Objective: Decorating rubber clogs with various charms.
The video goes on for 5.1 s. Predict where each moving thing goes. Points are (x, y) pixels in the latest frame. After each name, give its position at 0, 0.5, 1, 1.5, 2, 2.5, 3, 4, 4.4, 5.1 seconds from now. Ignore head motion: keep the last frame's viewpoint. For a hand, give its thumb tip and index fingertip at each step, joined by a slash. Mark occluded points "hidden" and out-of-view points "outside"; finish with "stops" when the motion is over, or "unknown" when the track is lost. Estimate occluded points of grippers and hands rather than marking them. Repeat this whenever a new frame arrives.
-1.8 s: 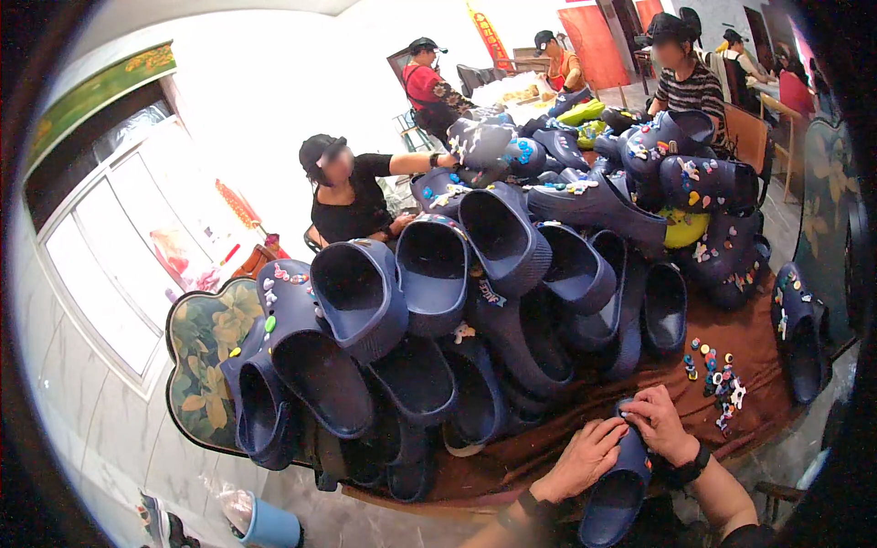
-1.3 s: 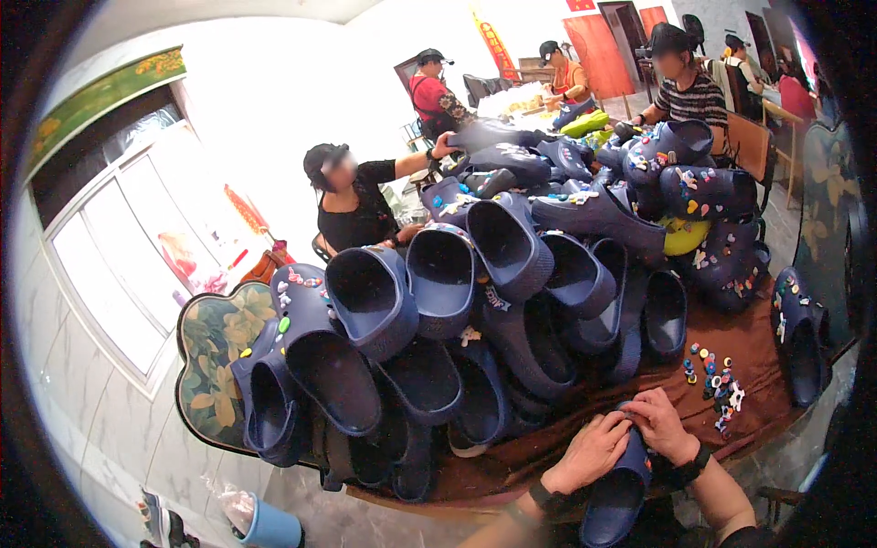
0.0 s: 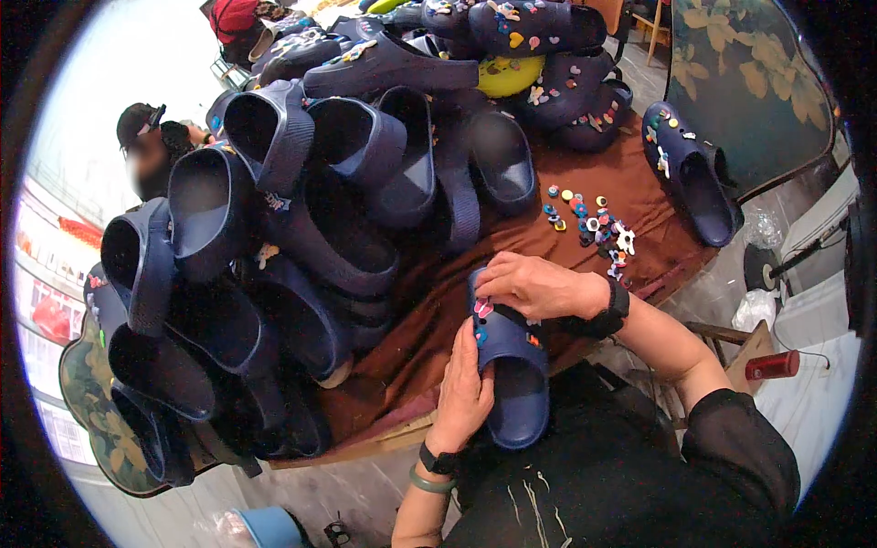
navy clog with flower and heart charms: (511, 359) (511, 352) (511, 354) (508, 354) (505, 349) (502, 350) (504, 345) (324, 58) (338, 61) (338, 61)
navy clog with white rabbit charm: (691, 173) (691, 173) (691, 173) (691, 173) (691, 173) (691, 173) (691, 173) (691, 173) (689, 172) (608, 214)
left hand: (490, 367)/(469, 320) (504, 380)/(466, 337) (503, 383)/(468, 339) (496, 388)/(462, 342) (492, 386)/(457, 339) (490, 388)/(455, 343) (495, 383)/(459, 328) (490, 370)/(469, 341) (467, 367)/(459, 346) (510, 373)/(491, 336)
right hand: (494, 302)/(482, 301) (479, 300)/(477, 292) (479, 293)/(474, 269) (470, 294)/(465, 267) (583, 269)/(583, 260) (597, 274)/(602, 260) (543, 396)/(544, 334) (389, 54)/(389, 55) (659, 144)/(671, 141) (654, 242)/(654, 221)

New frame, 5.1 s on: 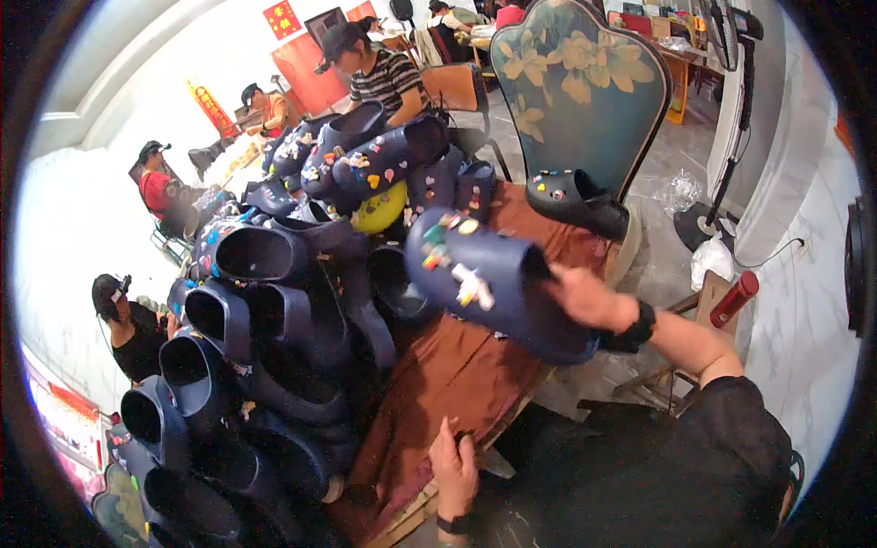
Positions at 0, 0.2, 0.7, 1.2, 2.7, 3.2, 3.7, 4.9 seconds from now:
navy clog with white rabbit charm: (496, 285) (443, 366) (432, 424) (433, 423) (434, 428) stops
small white and black charm: hidden (441, 338) hidden hidden (467, 409) (466, 412) (464, 415) hidden
left hand: (471, 441)/(442, 418) (486, 422)/(425, 397) (428, 478)/(399, 461) (465, 461)/(431, 446) (467, 467)/(441, 451) (465, 450)/(429, 444) (459, 427)/(441, 417) (450, 431)/(446, 420)
right hand: (545, 286)/(540, 269) (491, 372)/(485, 350) (459, 443)/(427, 421) (442, 420)/(432, 413) (470, 421)/(462, 415) (466, 422)/(458, 408) (465, 424)/(456, 409) (472, 432)/(468, 420)

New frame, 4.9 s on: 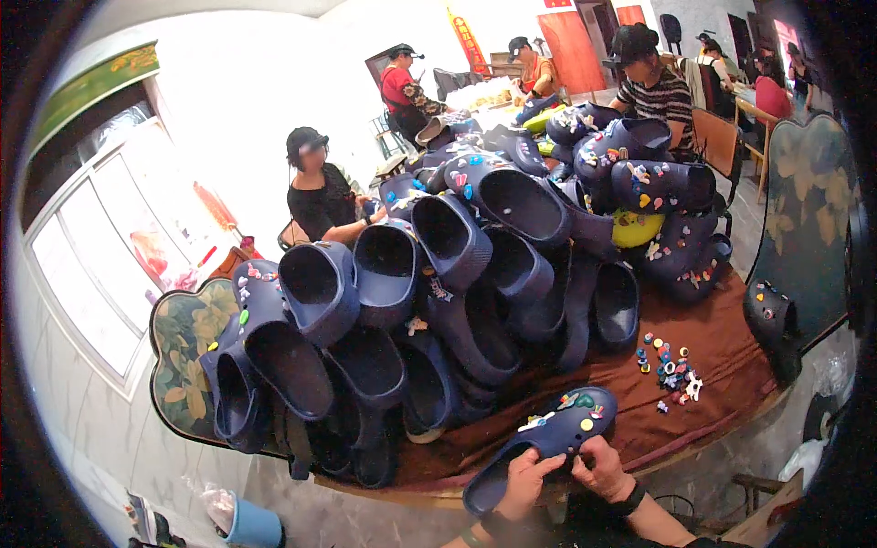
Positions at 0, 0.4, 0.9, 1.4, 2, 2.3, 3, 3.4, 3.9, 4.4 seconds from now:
white rabbit charm: (536, 422) (536, 422) (529, 425) (563, 401) (601, 370) (619, 354) stops
green charm: (585, 401) (585, 401) (585, 401) (585, 401) (585, 401) (582, 398) (575, 392) (572, 389) hidden hidden
left hand: (561, 454)/(563, 443) (565, 457)/(558, 452) (565, 473)/(517, 435) (565, 472)/(519, 436) (559, 471)/(517, 431) (559, 474)/(514, 432) (556, 472)/(512, 436) (569, 469)/(525, 433) (563, 473)/(518, 436) (556, 468)/(513, 431)
right hand: (570, 466)/(578, 454) (641, 385)/(638, 369) (532, 424)/(531, 420) (515, 422)/(532, 418) (590, 384)/(595, 362) (556, 408)/(558, 395) (582, 395)/(591, 370) (580, 392)/(590, 383) (599, 376)/(603, 375) (592, 410)/(583, 394)

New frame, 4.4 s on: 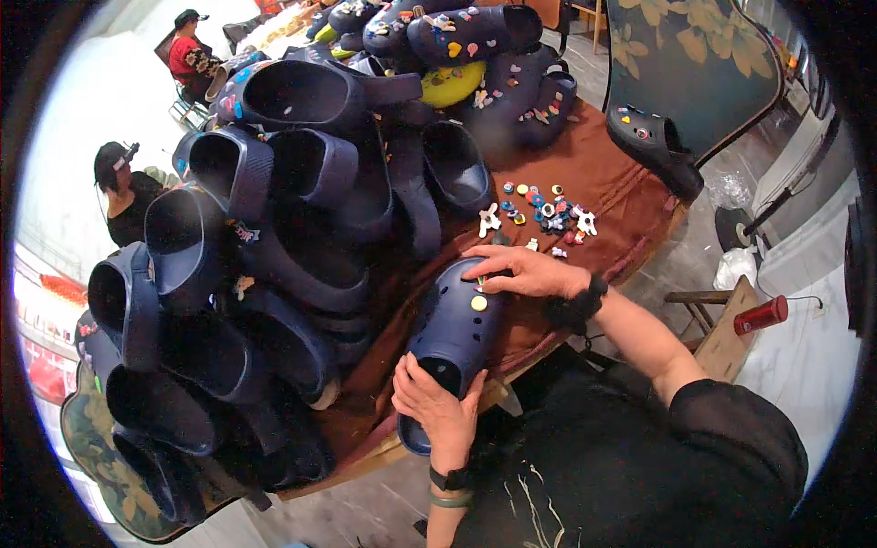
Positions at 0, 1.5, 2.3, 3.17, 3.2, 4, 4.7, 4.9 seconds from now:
navy clog with white rabbit charm: (449, 345) (453, 344) (455, 349) (447, 344) (450, 344) (456, 348) (467, 358) (457, 364)
white rabbit charm: (489, 219) (489, 219) (489, 219) (489, 219) (489, 219) (484, 224) (449, 336) (443, 331)
round pale yellow charm: (478, 303) hidden (470, 303) (534, 259) stops
rainbow charm: (481, 284) hidden hidden (512, 242) stops
left hand: (480, 373)/(408, 357) (486, 371)/(421, 354) (492, 365)/(426, 352) (476, 373)/(404, 356) (478, 373)/(406, 356) (482, 378)/(415, 357) (498, 394)/(448, 365) (495, 387)/(444, 354)
right hand: (483, 294)/(464, 281) (454, 316)/(477, 311) (463, 304)/(491, 308) (523, 216)/(524, 215) (525, 223)/(527, 221) (493, 219)/(484, 213) (470, 326)/(459, 322) (473, 326)/(462, 324)

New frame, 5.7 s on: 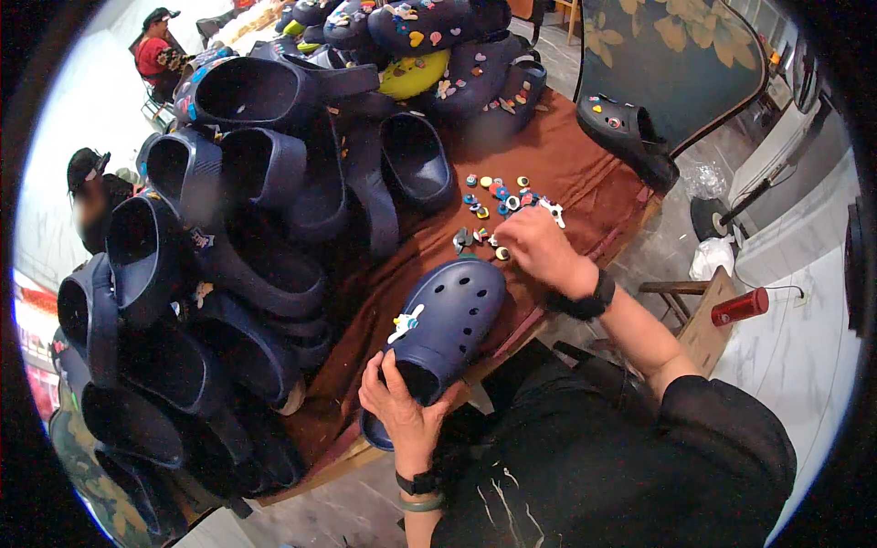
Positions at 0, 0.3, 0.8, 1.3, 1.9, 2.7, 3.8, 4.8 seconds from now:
round pale yellow charm: (502, 253) (502, 253) (502, 253) (502, 253) (502, 253) (461, 281) (440, 275) (440, 275)
small white and black charm: (494, 241) (496, 241) (432, 291) (413, 298) (416, 290) stops
rainbow charm: (481, 236) (481, 236) (481, 236) (481, 236) (481, 236) (481, 236) (481, 236) (454, 331)
right hand: (499, 245)/(499, 242) (498, 240)/(503, 237) (456, 288)/(453, 282) (464, 311)/(465, 307) (507, 250)/(501, 243) (473, 284)/(470, 280) (505, 254)/(503, 252) (465, 346)/(462, 338)

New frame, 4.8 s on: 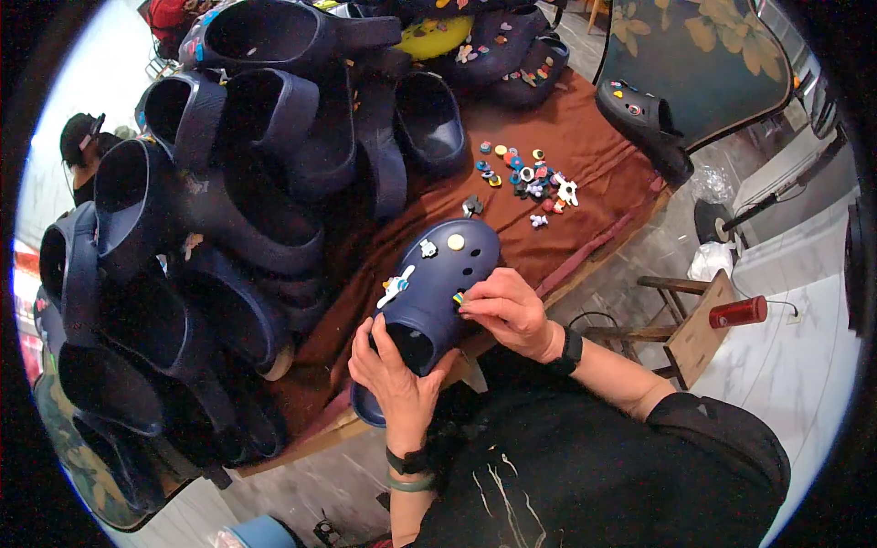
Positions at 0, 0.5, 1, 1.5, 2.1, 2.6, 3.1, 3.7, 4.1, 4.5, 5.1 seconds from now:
white and purple charm: (539, 219) (539, 219) (539, 219) (539, 219) (457, 276) (450, 280) (457, 283) stops
small red charm: (548, 204) (548, 204) (548, 204) (548, 204) (548, 204) (548, 204) (548, 196) (462, 259) (459, 261) (464, 270) (462, 263)
right hand: (468, 317)/(467, 308) (476, 330)/(455, 313) (474, 320)/(455, 303) (520, 256)/(506, 240) (468, 284)/(464, 270) (479, 311)/(454, 284) (545, 210)/(543, 200) (463, 267)/(467, 255) (479, 284)/(464, 262) (477, 292)/(464, 272) (455, 268)/(461, 259)

